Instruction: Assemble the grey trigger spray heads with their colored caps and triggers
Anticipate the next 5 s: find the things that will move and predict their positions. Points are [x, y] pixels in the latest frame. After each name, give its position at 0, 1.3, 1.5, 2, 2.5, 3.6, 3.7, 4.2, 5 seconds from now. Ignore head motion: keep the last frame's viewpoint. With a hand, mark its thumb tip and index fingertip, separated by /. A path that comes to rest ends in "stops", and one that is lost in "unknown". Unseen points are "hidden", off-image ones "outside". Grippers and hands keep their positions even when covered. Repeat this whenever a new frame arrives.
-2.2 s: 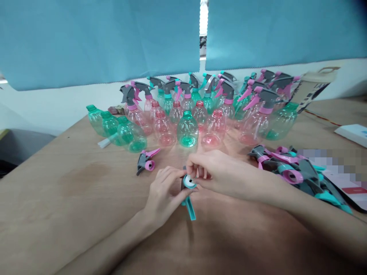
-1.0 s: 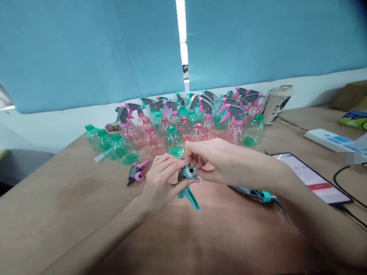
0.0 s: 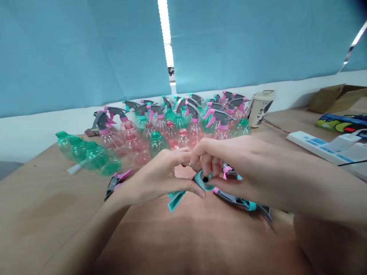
grey spray head with teal cap and trigger: [194, 184] [192, 175] [191, 177] [194, 189] [197, 181] [214, 169] [221, 169] [217, 186] [217, 186]
grey spray head with pink cap and trigger: [115, 182] [115, 182] [115, 182] [115, 182] [115, 182] [115, 182] [115, 182] [115, 182] [116, 190]
left hand: [207, 194]/[207, 182] [200, 187]/[205, 173] [200, 190]/[197, 183] [203, 202]/[205, 195] [201, 191]/[204, 181] [219, 170]/[217, 160] [223, 168]/[221, 160] [203, 161]/[203, 163] [120, 197]/[123, 183]
right hand: [219, 175]/[201, 171] [212, 163]/[204, 168] [216, 167]/[203, 172] [216, 183]/[199, 186] [212, 176]/[196, 174] [243, 157]/[235, 144] [244, 153]/[233, 137] [238, 155]/[233, 145] [183, 234]/[182, 203]

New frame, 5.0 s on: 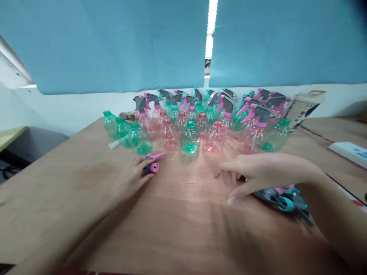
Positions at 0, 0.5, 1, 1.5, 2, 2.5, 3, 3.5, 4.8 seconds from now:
grey spray head with pink cap and trigger: [151, 165] [202, 168] [267, 137] [266, 146] [253, 133] [246, 129] [235, 134] [220, 134] [238, 131]
left hand: [154, 172]/[156, 161] [200, 175]/[200, 169] [252, 149]/[255, 139] [250, 155]/[255, 152] [231, 144]/[240, 137] [229, 140]/[232, 134] [224, 142]/[223, 144] [211, 145]/[212, 151] [227, 145]/[229, 137]
right hand: [234, 206]/[221, 183] [239, 167]/[233, 160] [260, 149]/[263, 138] [258, 157]/[268, 147] [250, 148]/[250, 136] [246, 140]/[240, 133] [236, 146]/[232, 143] [235, 152]/[219, 152] [241, 131]/[248, 126]

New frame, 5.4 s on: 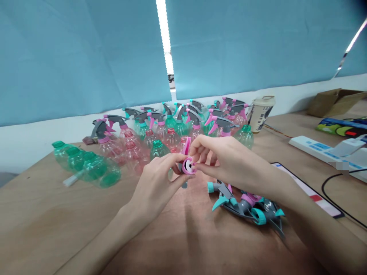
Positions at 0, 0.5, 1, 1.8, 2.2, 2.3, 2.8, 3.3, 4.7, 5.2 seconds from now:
grey spray head with teal cap and trigger: [221, 192] [221, 192] [221, 192] [221, 192] [221, 192] [221, 192] [221, 192] [221, 192] [233, 207] [236, 210]
grey spray head with pink cap and trigger: [187, 165] [187, 166] [188, 173] [185, 170] [186, 168] [185, 169] [200, 172] [231, 168] [204, 171] [204, 171]
left hand: [189, 174]/[188, 164] [190, 174]/[189, 164] [192, 177]/[189, 175] [190, 173]/[187, 169] [186, 172]/[186, 168] [186, 172]/[187, 168] [203, 179]/[206, 168] [230, 184]/[242, 177] [233, 197]/[223, 173] [241, 221]/[234, 190]
right hand: [197, 165]/[194, 161] [196, 168]/[192, 159] [199, 168]/[195, 166] [195, 167]/[193, 165] [197, 166]/[189, 158] [197, 167]/[189, 159] [215, 175]/[209, 166] [294, 208]/[281, 191] [240, 181]/[232, 164] [253, 250]/[239, 203]

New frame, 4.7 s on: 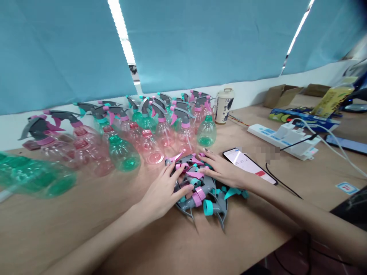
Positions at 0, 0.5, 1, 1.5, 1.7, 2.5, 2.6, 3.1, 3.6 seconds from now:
grey spray head with teal cap and trigger: [183, 196] [181, 199] [177, 206] [170, 196] [145, 202] [154, 231] [152, 233] [126, 229] [129, 224]
grey spray head with pink cap and trigger: [192, 203] [192, 203] [190, 215] [191, 208] [186, 208] [191, 181] [192, 180] [169, 201] hidden
left hand: [192, 187]/[186, 166] [195, 209]/[192, 180] [178, 214]/[183, 190] [169, 195]/[170, 186] [159, 191]/[156, 173] [167, 224]/[169, 202] [167, 225]/[170, 205] [152, 215]/[153, 204] [150, 216]/[154, 218]
right hand: [201, 171]/[197, 156] [207, 232]/[196, 192] [204, 236]/[193, 207] [198, 220]/[194, 222] [199, 219]/[191, 217] [200, 182]/[197, 178] [198, 183]/[194, 175] [154, 209]/[155, 210] [156, 205]/[157, 214]

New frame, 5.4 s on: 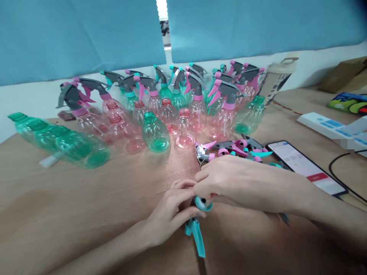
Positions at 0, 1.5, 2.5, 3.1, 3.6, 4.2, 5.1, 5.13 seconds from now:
grey spray head with teal cap and trigger: [197, 212] [197, 205] [190, 202] [192, 204] [192, 197] [182, 193] [170, 180] [170, 180]
left hand: [204, 210]/[205, 213] [202, 206]/[205, 199] [196, 197]/[197, 199] [196, 195]/[197, 197] [194, 199]/[190, 184] [188, 194]/[180, 188] [173, 178]/[173, 172] [174, 178]/[173, 173]

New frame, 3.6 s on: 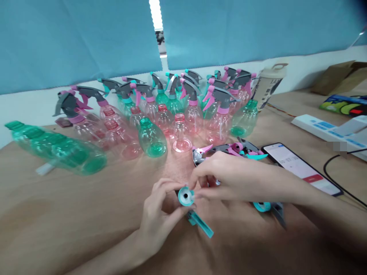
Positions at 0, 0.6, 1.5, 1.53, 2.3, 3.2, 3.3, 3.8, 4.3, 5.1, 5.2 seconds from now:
grey spray head with teal cap and trigger: [188, 203] [177, 200] [166, 187] [166, 187] [170, 185] [165, 183] [165, 183] [168, 186] [171, 188] stops
left hand: [190, 205]/[186, 190] [184, 200]/[175, 194] [170, 184]/[169, 178] [171, 184]/[169, 178] [173, 186]/[173, 178] [167, 184]/[169, 176] [167, 184]/[170, 177] [172, 184]/[173, 179] [175, 186]/[175, 179] [178, 186]/[176, 180] [179, 187]/[176, 180]
right hand: [200, 195]/[202, 198] [194, 253]/[187, 235] [180, 228]/[163, 188] [180, 224]/[163, 189] [178, 241]/[171, 214] [171, 192]/[161, 189] [171, 190]/[163, 186] [172, 190]/[171, 188] [175, 185]/[178, 190] [182, 175]/[185, 184] [182, 179]/[182, 188]

